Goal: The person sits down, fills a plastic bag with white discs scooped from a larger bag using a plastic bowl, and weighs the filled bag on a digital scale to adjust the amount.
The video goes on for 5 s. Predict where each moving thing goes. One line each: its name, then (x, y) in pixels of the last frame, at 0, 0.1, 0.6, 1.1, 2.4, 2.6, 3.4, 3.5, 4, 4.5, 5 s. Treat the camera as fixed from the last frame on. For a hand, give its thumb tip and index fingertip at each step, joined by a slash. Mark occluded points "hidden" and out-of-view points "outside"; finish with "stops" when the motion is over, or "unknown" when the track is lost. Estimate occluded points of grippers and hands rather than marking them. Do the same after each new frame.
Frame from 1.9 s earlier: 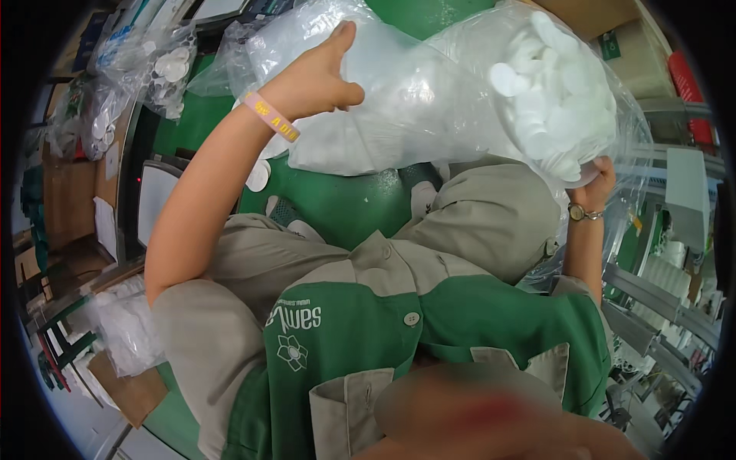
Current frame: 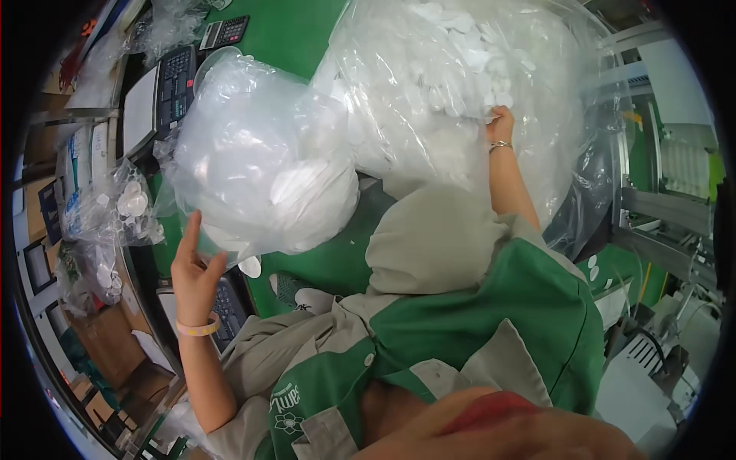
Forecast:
clear plastic bowl: (481, 78) (500, 80) (526, 88) (524, 69) (542, 73) (512, 103) (477, 89) (485, 86) (528, 96) (517, 63) (323, 139)
smaller clear plastic bag of white discs: (282, 184) (285, 183) (281, 191) (271, 218) (268, 217) (281, 195) (272, 198) (274, 197) (275, 200) (267, 218) (268, 253)
left hand: (212, 260)/(199, 215) (217, 259)/(199, 204) (221, 266)/(200, 203) (236, 254)/(207, 192) (230, 277)/(193, 222) (224, 262)/(186, 208) (200, 262)/(168, 218) (200, 265)/(168, 221) (214, 264)/(182, 210) (233, 262)/(205, 199) (259, 259)/(217, 197)
right hand: (494, 105)/(488, 96) (518, 105)/(510, 95) (551, 131)/(540, 110) (571, 124)/(552, 93) (542, 103)/(577, 66) (499, 136)/(522, 99) (492, 111)/(485, 102) (504, 114)/(497, 100) (550, 137)/(537, 114) (565, 113)/(538, 83) (352, 120)/(350, 89)

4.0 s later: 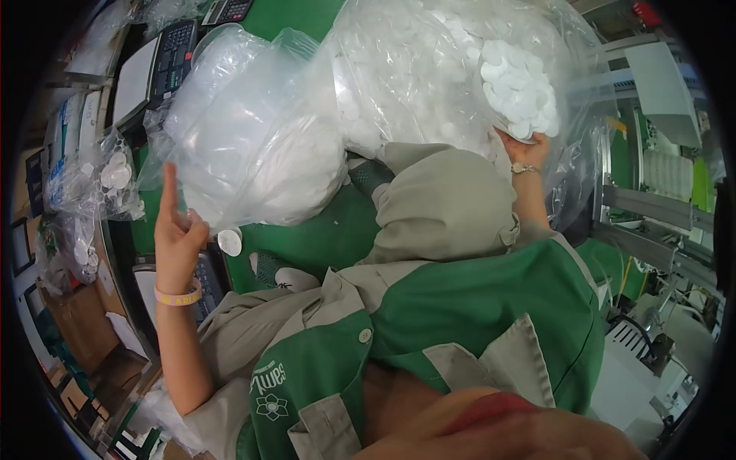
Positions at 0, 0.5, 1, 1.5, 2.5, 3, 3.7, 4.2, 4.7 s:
clear plastic bowl: (517, 92) (511, 57) (324, 105) (386, 32) hidden hidden hidden hidden (466, 71)
smaller clear plastic bag of white discs: (270, 161) (263, 175) (259, 211) (245, 199) (217, 207) (211, 212) (185, 263) (243, 194) (267, 169)
white disc: hidden hidden hidden hidden (335, 170) (238, 72) hidden hidden hidden
left hand: (201, 224)/(173, 166) (222, 219)/(199, 154) (252, 215)/(212, 152) (199, 230)/(172, 185) (141, 260)/(129, 229) (158, 263)/(141, 219) (125, 300)/(110, 247) (165, 276)/(150, 229) (175, 244)/(161, 183)
right hand: (536, 129)/(525, 109) (553, 103)/(530, 77) (365, 77)/(360, 58) (397, 76)/(396, 4) (345, 179)/(340, 179) (250, 77)/(239, 73) (241, 91)/(244, 78) (371, 27)/(367, 21) (452, 113)/(441, 81)

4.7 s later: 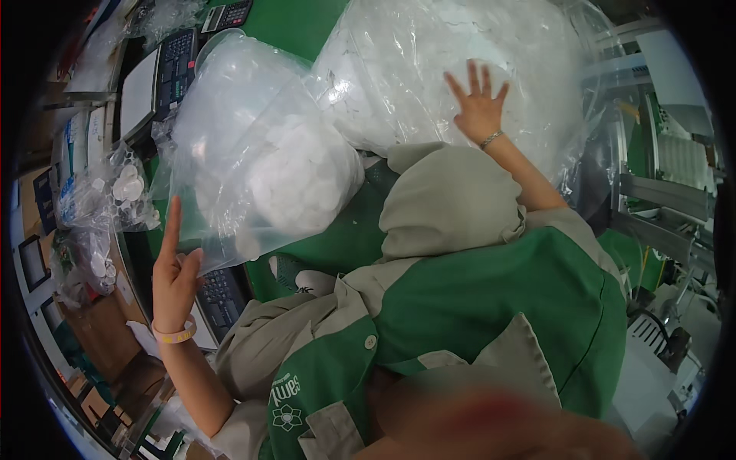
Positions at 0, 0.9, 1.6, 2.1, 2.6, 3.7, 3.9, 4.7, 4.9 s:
clear plastic bowl: (477, 63) (477, 63) (479, 71) (503, 66) (468, 66) (501, 47) (500, 28) (267, 124) (261, 186)
smaller clear plastic bag of white discs: (282, 178) (285, 188) (284, 189) (282, 193) (284, 189) (271, 192) (278, 202) (280, 212) (279, 216)
left hand: (193, 260)/(174, 201) (188, 256)/(179, 215) (189, 242)/(178, 201) (192, 245)/(183, 205) (192, 248)/(180, 208) (277, 259)/(270, 215) (235, 223)/(214, 179) (197, 216)/(191, 181) (197, 225)/(184, 176)
right hand: (466, 108)/(453, 75) (425, 50)/(435, 40) (465, 118)/(462, 95) (498, 94)/(519, 60) (482, 73)/(501, 81) (533, 81)/(515, 63) (549, 69)/(523, 46) (304, 115)/(287, 63) (335, 184)/(251, 142)

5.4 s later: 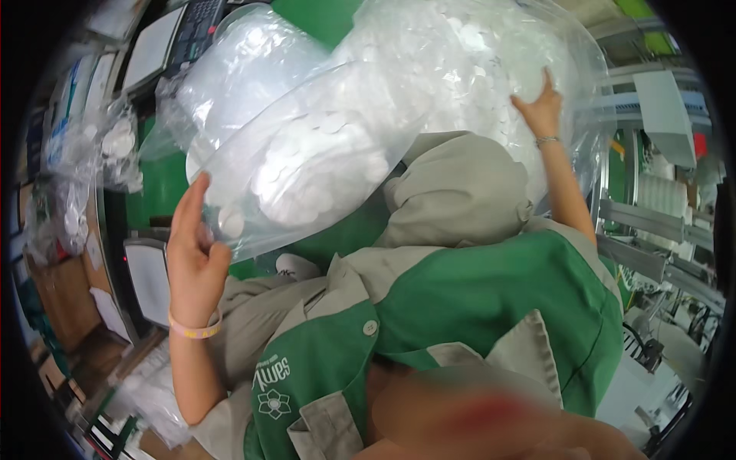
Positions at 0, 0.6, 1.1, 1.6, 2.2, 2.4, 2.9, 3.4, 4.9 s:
clear plastic bowl: (523, 71) (483, 99) (477, 79) (498, 90) (527, 77) (522, 66) (455, 44) (338, 109) (468, 80)
smaller clear plastic bag of white discs: (313, 161) (311, 152) (321, 127) (314, 148) (312, 160) (312, 160) (299, 164) (291, 167) (314, 141)
left hand: (212, 246)/(205, 175) (198, 227)/(183, 162) (261, 200)/(246, 135) (339, 237)/(373, 200) (206, 191)/(202, 156) (220, 188)/(217, 161) (243, 179)/(222, 120) (231, 192)/(206, 134) (219, 214)/(193, 147)
right hand: (513, 97)/(543, 67) (490, 112)/(500, 116) (478, 104)/(470, 98) (511, 120)/(500, 108) (545, 116)/(532, 97) (549, 109)/(530, 86) (542, 75)/(503, 39) (409, 138)/(365, 60) (480, 104)/(473, 98)

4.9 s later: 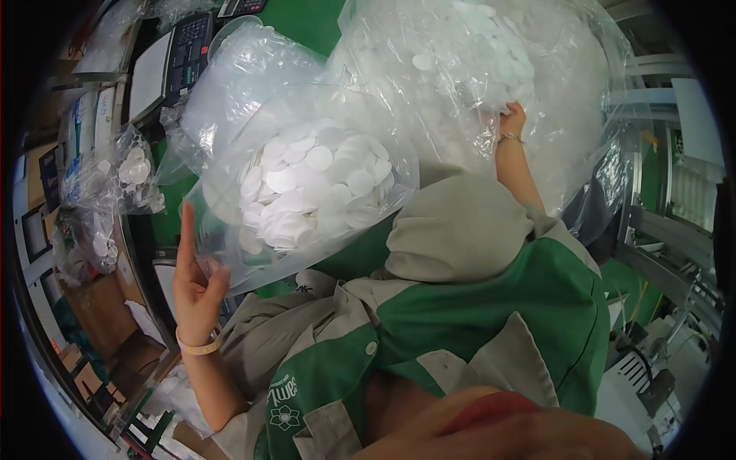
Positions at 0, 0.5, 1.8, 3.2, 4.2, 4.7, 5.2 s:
clear plastic bowl: (497, 76) (544, 100) (295, 172) hidden hidden hidden hidden
smaller clear plastic bag of white discs: (308, 184) (311, 188) (286, 214) (271, 225) (257, 255) (257, 257) (253, 240)
left hand: (221, 267)/(187, 203) (324, 291)/(344, 260) (235, 248)/(202, 178) (186, 284)/(173, 249) (183, 314)/(168, 283) (181, 310)/(166, 277) (180, 302)/(168, 270)
right hand: (510, 103)/(503, 95) (561, 143)/(550, 121) (397, 206)/(321, 118) (415, 104)/(405, 100) (372, 147)/(366, 140) (364, 149)/(354, 146) (349, 143)/(348, 136)

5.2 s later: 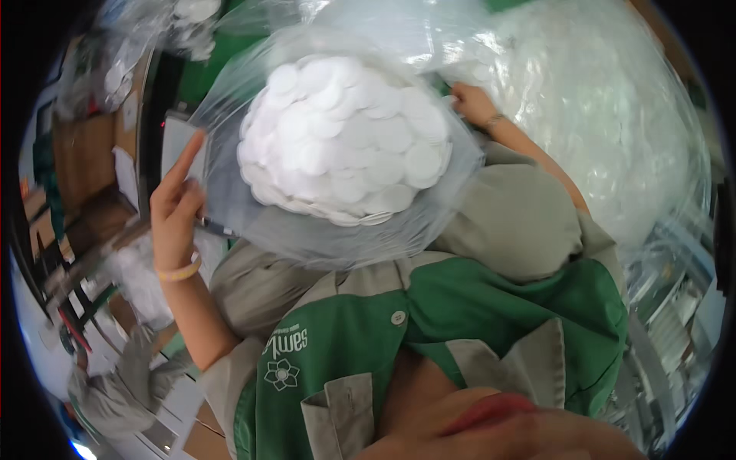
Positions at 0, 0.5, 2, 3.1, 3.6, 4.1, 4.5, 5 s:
clear plastic bowl: hidden hidden (629, 155) (589, 109) (622, 149) (661, 110) (513, 44) (549, 90)
smaller clear plastic bag of white discs: (339, 147) (303, 136) (386, 103) (386, 103) (386, 103) (375, 121) (364, 143) (371, 122)
left hand: (199, 187)/(197, 138) (221, 151)/(215, 144) (247, 122)/(227, 152) (236, 126)/(226, 153) (251, 146)/(242, 147) (255, 158)/(249, 86) (274, 147)/(264, 62) (270, 153)/(259, 70)
right hand: (454, 98)/(455, 91) (381, 84)/(391, 36) (627, 173)/(635, 166) (594, 126)/(592, 126) (618, 192)/(611, 168) (678, 193)/(670, 144) (626, 113)/(620, 26) (551, 151)/(684, 165)

